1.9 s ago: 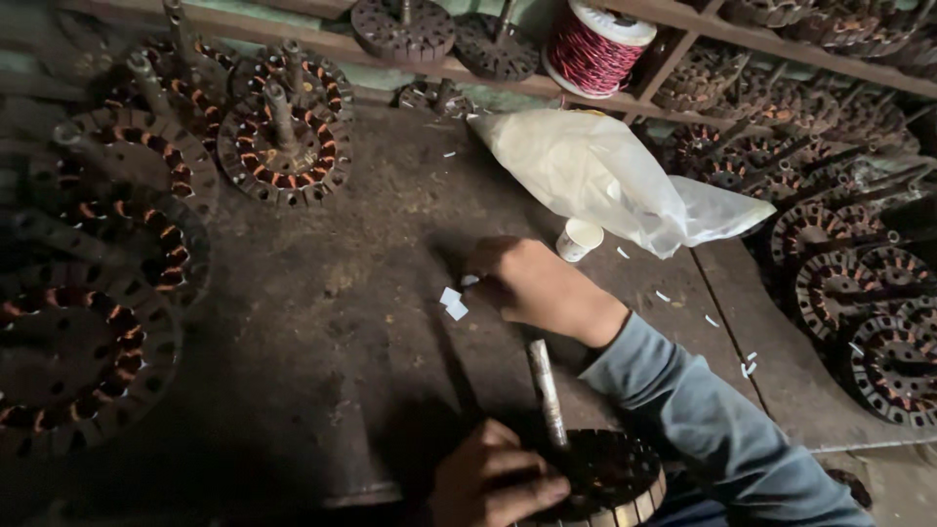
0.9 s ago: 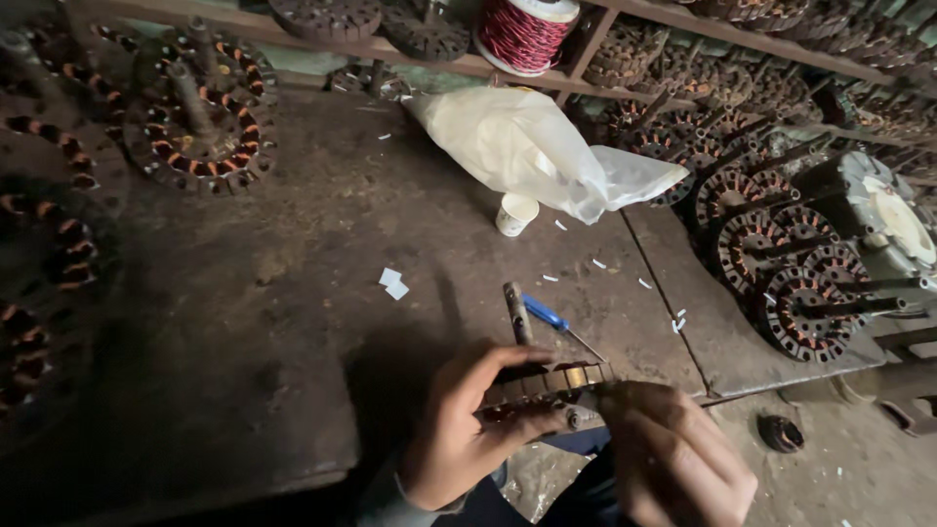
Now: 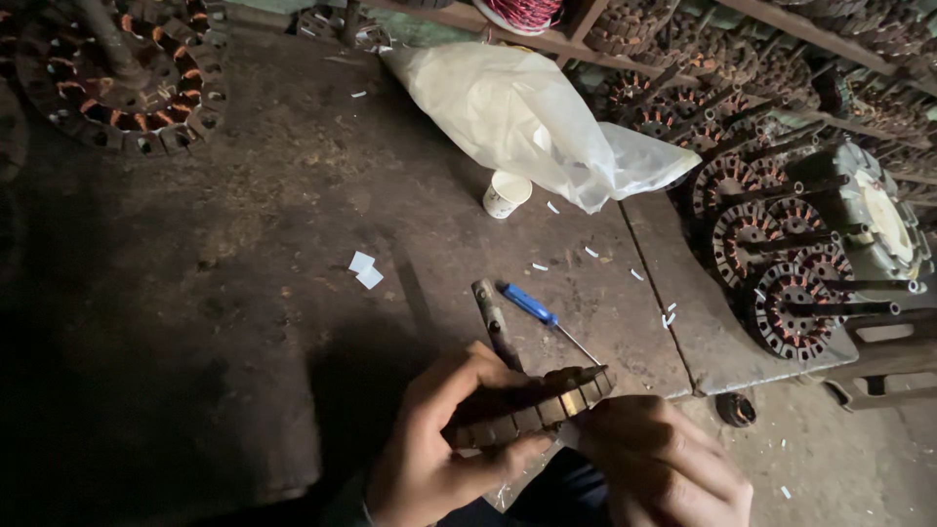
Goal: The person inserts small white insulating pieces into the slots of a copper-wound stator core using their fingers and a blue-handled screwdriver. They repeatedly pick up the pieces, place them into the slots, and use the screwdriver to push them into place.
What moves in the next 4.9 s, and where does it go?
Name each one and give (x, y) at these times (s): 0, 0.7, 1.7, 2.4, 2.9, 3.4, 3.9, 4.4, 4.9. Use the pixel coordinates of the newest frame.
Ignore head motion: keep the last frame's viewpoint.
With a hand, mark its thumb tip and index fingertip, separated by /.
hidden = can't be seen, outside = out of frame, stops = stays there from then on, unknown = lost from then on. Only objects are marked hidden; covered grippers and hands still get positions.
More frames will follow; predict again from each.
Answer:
copper-wound stator core with metal shaft: (530, 408) (533, 410) (532, 435) (528, 464) (541, 427) (544, 432) (509, 423) (503, 422) (528, 396)
small white insulating piece: (568, 433) (569, 427) (552, 466) hidden hidden hidden hidden hidden hidden
small white insulating piece: (360, 262) (360, 262) (360, 262) (360, 262) (360, 262) (360, 262) (360, 262) (358, 259) (643, 336)
left hand: (539, 440)/(517, 393) (537, 446)/(518, 398) (558, 486)/(533, 418) outside/(530, 470) (540, 473)/(539, 412) (527, 456)/(552, 420) (508, 447)/(485, 411) (504, 442)/(481, 408) (506, 422)/(499, 376)
right hand: (582, 444)/(595, 440) (597, 499)/(587, 432) (573, 487)/(583, 466) (526, 495)/(577, 450) (556, 470)/(573, 379) (561, 452)/(584, 389) (507, 259)/(488, 231) (382, 259)/(361, 244) (664, 345)/(679, 334)

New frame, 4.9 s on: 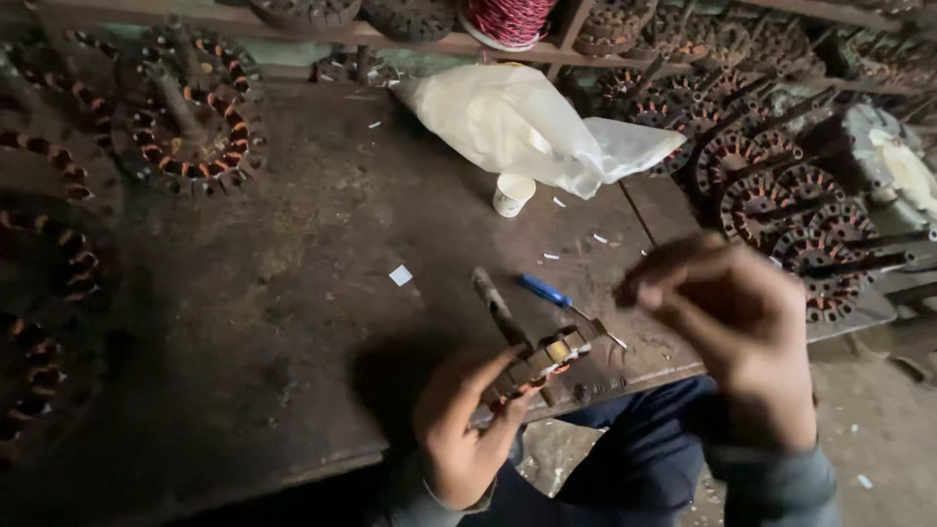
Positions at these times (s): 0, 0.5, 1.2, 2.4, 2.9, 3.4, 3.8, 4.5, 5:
copper-wound stator core with metal shaft: (539, 366) (568, 396) (560, 395) (564, 390) (560, 383) (560, 389) (562, 419) stops
small white insulating piece: (627, 297) (610, 414) (585, 426) hidden (586, 418) hidden hidden hidden hidden
left hand: (524, 392)/(510, 349) (554, 410)/(555, 367) (545, 430)/(542, 378) (573, 434)/(552, 380) (564, 417)/(554, 365) (573, 434)/(557, 371) (579, 468)/(554, 400) (580, 470)/(552, 412) (567, 481)/(530, 427)
right hand: (645, 302)/(655, 291) (630, 436)/(642, 425) (595, 441)/(615, 427) (615, 458)/(618, 421) (612, 432)/(597, 396) (623, 442)/(610, 412) (556, 490)/(589, 368) (658, 375)/(603, 367) (418, 293)/(392, 273)

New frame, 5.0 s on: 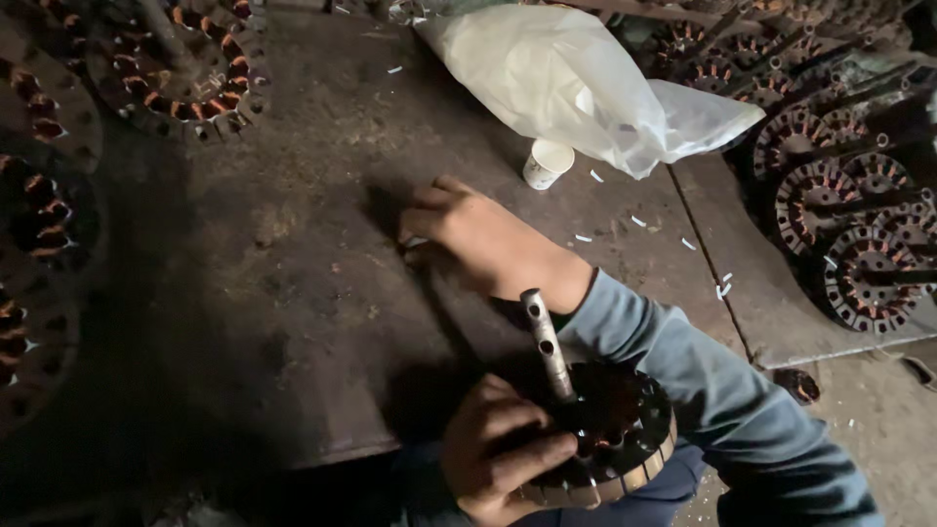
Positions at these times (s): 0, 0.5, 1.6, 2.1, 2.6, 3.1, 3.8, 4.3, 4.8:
copper-wound stator core with metal shaft: (593, 436) (602, 437) (629, 385) (633, 384) (637, 382) (633, 379) (623, 377) (624, 379) (617, 405)
small white insulating piece: (413, 243) (443, 231) (709, 418) (669, 425) (691, 428) (668, 412) (647, 404) hidden hidden
left hand: (595, 501)/(565, 446) (606, 488)/(571, 432) (642, 428)/(626, 361) (627, 417)/(625, 357) (632, 417)/(630, 356) (633, 416)/(623, 362) (627, 412)/(621, 357) (630, 415)/(632, 358) (651, 458)/(615, 386)
right hand: (438, 271)/(411, 246) (454, 266)/(436, 233) (702, 424)/(735, 424) (691, 443)/(698, 425) (717, 439)/(727, 424) (688, 432)/(695, 412) (661, 430)/(667, 412) (664, 445)/(671, 429) (661, 477)/(732, 404)

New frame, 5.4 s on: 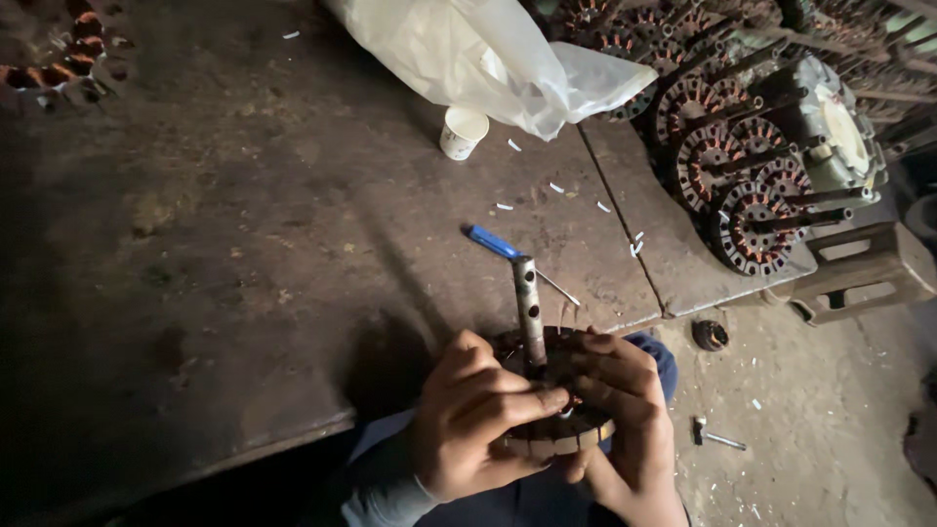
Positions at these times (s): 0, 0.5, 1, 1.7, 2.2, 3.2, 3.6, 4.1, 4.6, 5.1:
copper-wound stator core with metal shaft: (546, 394) (552, 390) (548, 385) (544, 347) (537, 348) (481, 406) (437, 410) (447, 401) (431, 426) (442, 418)
blue-handled screwdriver: (515, 256) (515, 256) (515, 256) (515, 256) hidden hidden (550, 233) (547, 337) (487, 426) (480, 413)
left hand: (563, 455)/(557, 395) (554, 431)/(556, 386) (541, 404)/(551, 365) (539, 372)/(514, 318) (530, 359)/(504, 312) (500, 419)/(470, 364) (467, 415)/(435, 370) (462, 416)/(442, 369) (467, 453)/(422, 383) (463, 448)/(433, 393)
right hand: (556, 451)/(589, 385) (570, 449)/(578, 369) (567, 403)/(576, 347) (570, 222)/(539, 240) (488, 265)/(477, 251) (488, 247)/(517, 233) (530, 217)/(545, 217) (563, 361)/(568, 320) (510, 446)/(510, 429) (516, 456)/(496, 424)

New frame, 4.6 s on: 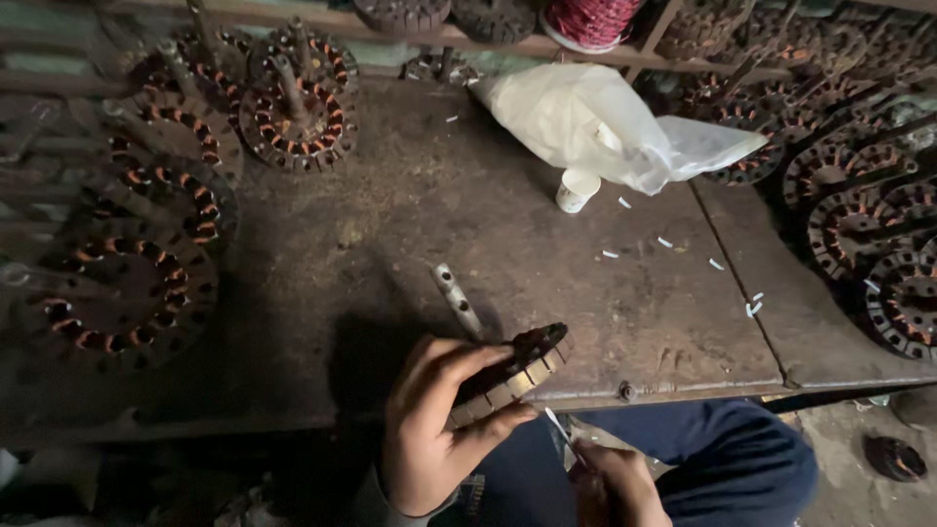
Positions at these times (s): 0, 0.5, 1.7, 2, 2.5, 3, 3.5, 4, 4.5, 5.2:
copper-wound stator core with metal shaft: (505, 378) (515, 380) (541, 389) (540, 388) (537, 390) (522, 388) (476, 368) (470, 359) (473, 326) (478, 324)
blue-handled screwdriver: (568, 439) (558, 417) (588, 432) (607, 426) (584, 427) (560, 413) (562, 472) (620, 298) (644, 299) (672, 327)
left hand: (533, 408)/(500, 342) (532, 412)/(509, 354) (552, 438)/(548, 378) (554, 438)/(550, 381) (565, 438)/(546, 401) (521, 439)/(500, 395) (482, 393)/(456, 339) (472, 388)/(449, 330) (464, 348)/(457, 321) (478, 337)/(463, 307)
right hand: (587, 456)/(586, 436) (589, 460)/(570, 420) (593, 449)/(601, 434) (624, 465)/(610, 434) (596, 448)/(600, 442) (567, 428)/(569, 412) (569, 476)/(576, 472) (620, 306)/(626, 292) (632, 311)/(637, 272) (733, 320)/(732, 315)

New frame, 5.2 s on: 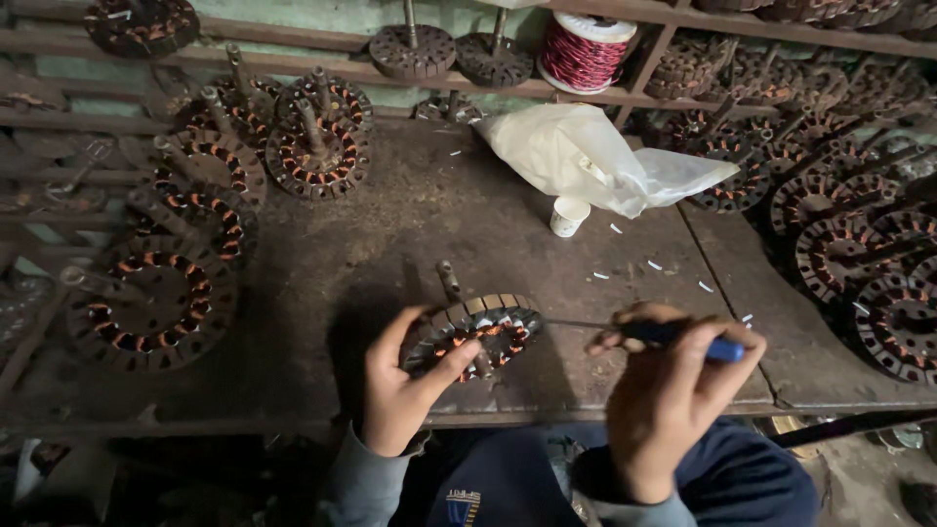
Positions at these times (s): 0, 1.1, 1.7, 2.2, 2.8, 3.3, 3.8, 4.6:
copper-wound stator core with metal shaft: (473, 337) (479, 341) (480, 340) (479, 331) (489, 333) (487, 341) (492, 343) (498, 337)
blue-handled screwdriver: (637, 331) (634, 334) (625, 330) (627, 335) (631, 343) (621, 356) (628, 340) (623, 344)
left hand: (473, 349)/(459, 321) (476, 357)/(464, 319) (482, 360)/(472, 315) (509, 350)/(505, 307) (517, 348)/(502, 308) (514, 354)/(499, 317) (517, 356)/(503, 324) (521, 353)/(507, 323)
right hand: (701, 329)/(702, 326) (600, 328)/(655, 290) (593, 323)/(625, 311) (601, 323)/(627, 317) (605, 343)/(630, 319) (609, 332)/(630, 312) (610, 339)/(626, 321) (595, 341)/(614, 331)

